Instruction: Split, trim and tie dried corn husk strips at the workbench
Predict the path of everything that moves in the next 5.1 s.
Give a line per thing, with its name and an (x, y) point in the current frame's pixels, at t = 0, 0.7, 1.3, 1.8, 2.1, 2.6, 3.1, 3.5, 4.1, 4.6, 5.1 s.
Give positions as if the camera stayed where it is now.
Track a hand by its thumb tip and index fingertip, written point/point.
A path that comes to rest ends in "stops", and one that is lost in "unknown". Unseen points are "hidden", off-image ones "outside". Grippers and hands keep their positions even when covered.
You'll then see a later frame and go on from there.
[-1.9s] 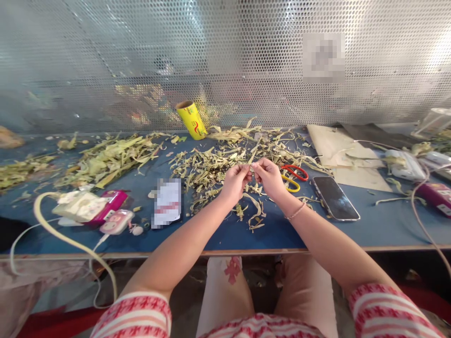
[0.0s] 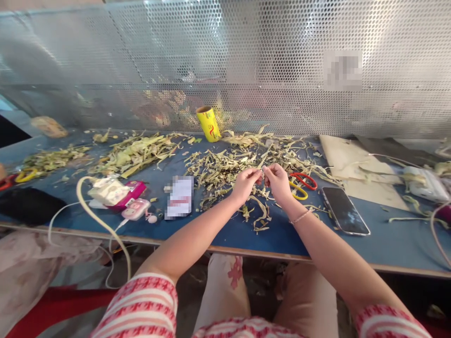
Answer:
left hand: (263, 171)/(263, 177) (265, 173)/(263, 180) (261, 171)/(260, 176) (261, 169)/(259, 176) (264, 172)/(261, 179) (258, 169)/(257, 174) (262, 169)/(259, 175) (264, 171)/(261, 178) (262, 166)/(259, 171) (256, 165)/(253, 171) (259, 165)/(255, 164)

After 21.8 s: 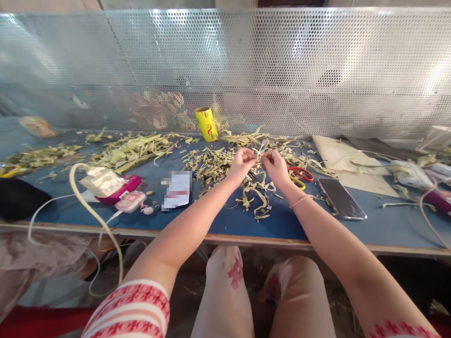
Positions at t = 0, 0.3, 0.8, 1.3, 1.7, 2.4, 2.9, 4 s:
left hand: (257, 160)/(252, 154) (253, 160)/(257, 153) (259, 158)/(263, 158) (251, 154)/(255, 155) (250, 154)/(252, 154) (247, 153)/(248, 156) (245, 167)/(244, 163) unknown
right hand: (263, 158)/(264, 159) (262, 160)/(262, 160) (261, 159)/(263, 161) (261, 161)/(261, 156) (261, 157)/(260, 158) (257, 159)/(260, 162) (255, 188)/(254, 189) (264, 169)/(261, 156)

